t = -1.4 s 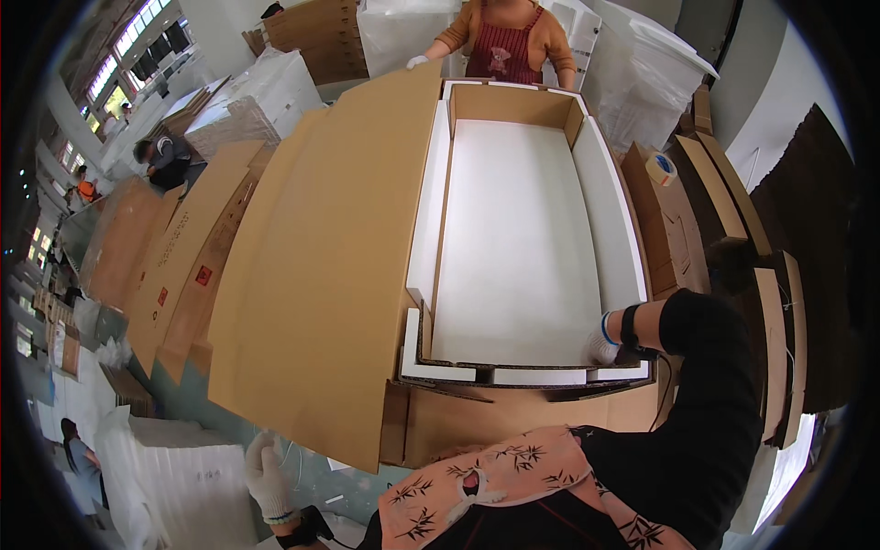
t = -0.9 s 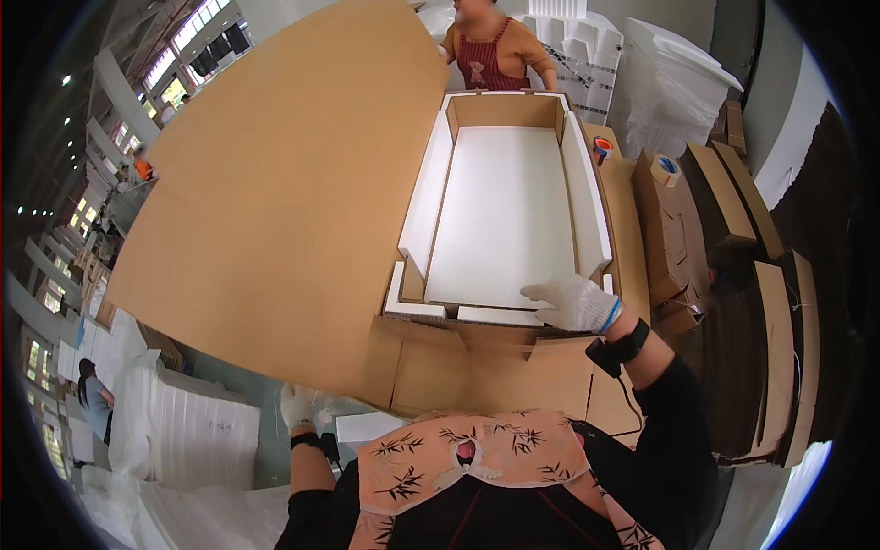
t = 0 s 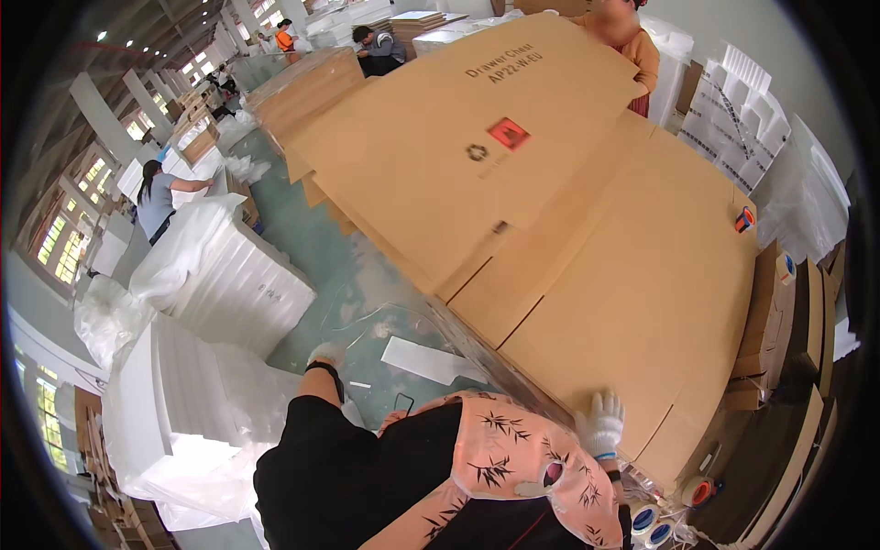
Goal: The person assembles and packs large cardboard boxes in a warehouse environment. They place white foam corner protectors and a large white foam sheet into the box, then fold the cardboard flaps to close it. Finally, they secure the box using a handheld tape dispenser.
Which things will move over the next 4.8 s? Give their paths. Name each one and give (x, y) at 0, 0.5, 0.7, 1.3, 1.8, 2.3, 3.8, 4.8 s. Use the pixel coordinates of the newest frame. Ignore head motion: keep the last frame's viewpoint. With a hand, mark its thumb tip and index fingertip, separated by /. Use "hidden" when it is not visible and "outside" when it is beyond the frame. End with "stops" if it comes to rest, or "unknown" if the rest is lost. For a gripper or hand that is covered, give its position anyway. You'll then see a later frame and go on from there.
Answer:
large printed cardboard box blank: (619, 282) (619, 282) (619, 282) (619, 282) (550, 241) (544, 245) (648, 301) (653, 295)
left hand: (347, 348)/(341, 347) (376, 384)/(380, 382) (367, 387)/(370, 388) (399, 357)/(397, 356) (396, 366)/(393, 365) (397, 297)/(395, 294) (577, 291)/(599, 265) (563, 251)/(543, 236)
right hand: (579, 415)/(599, 396) (495, 342)/(510, 309) (495, 338)/(501, 305) (496, 333)/(507, 302) (479, 326)/(471, 303) (522, 261)/(525, 258) (557, 305)/(569, 302) (699, 422)/(701, 429)

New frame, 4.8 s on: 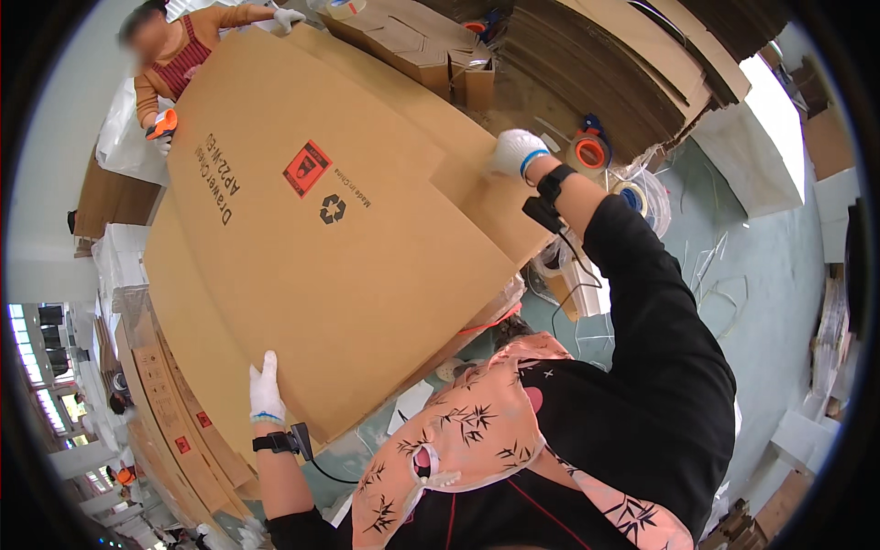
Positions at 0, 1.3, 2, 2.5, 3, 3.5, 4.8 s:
large printed cardboard box blank: (323, 234) (329, 234) (326, 244) (312, 269) (279, 313) (327, 337) (283, 284)
orange and blue tape dispenser: (590, 146) (588, 144) (437, 145) (411, 241) (389, 338) (373, 414) (558, 261)
left hand: (270, 354)/(263, 355) (295, 335)/(264, 303) (306, 337)/(272, 304) (329, 318)/(287, 294) (295, 364)/(294, 319) (299, 367)/(291, 328) (347, 428)/(306, 412)
right hand: (493, 165)/(505, 157) (589, 149)/(601, 132) (449, 124)/(434, 125) (515, 230)/(499, 224) (513, 199)/(503, 198) (378, 408)/(370, 392) (568, 263)/(561, 247)

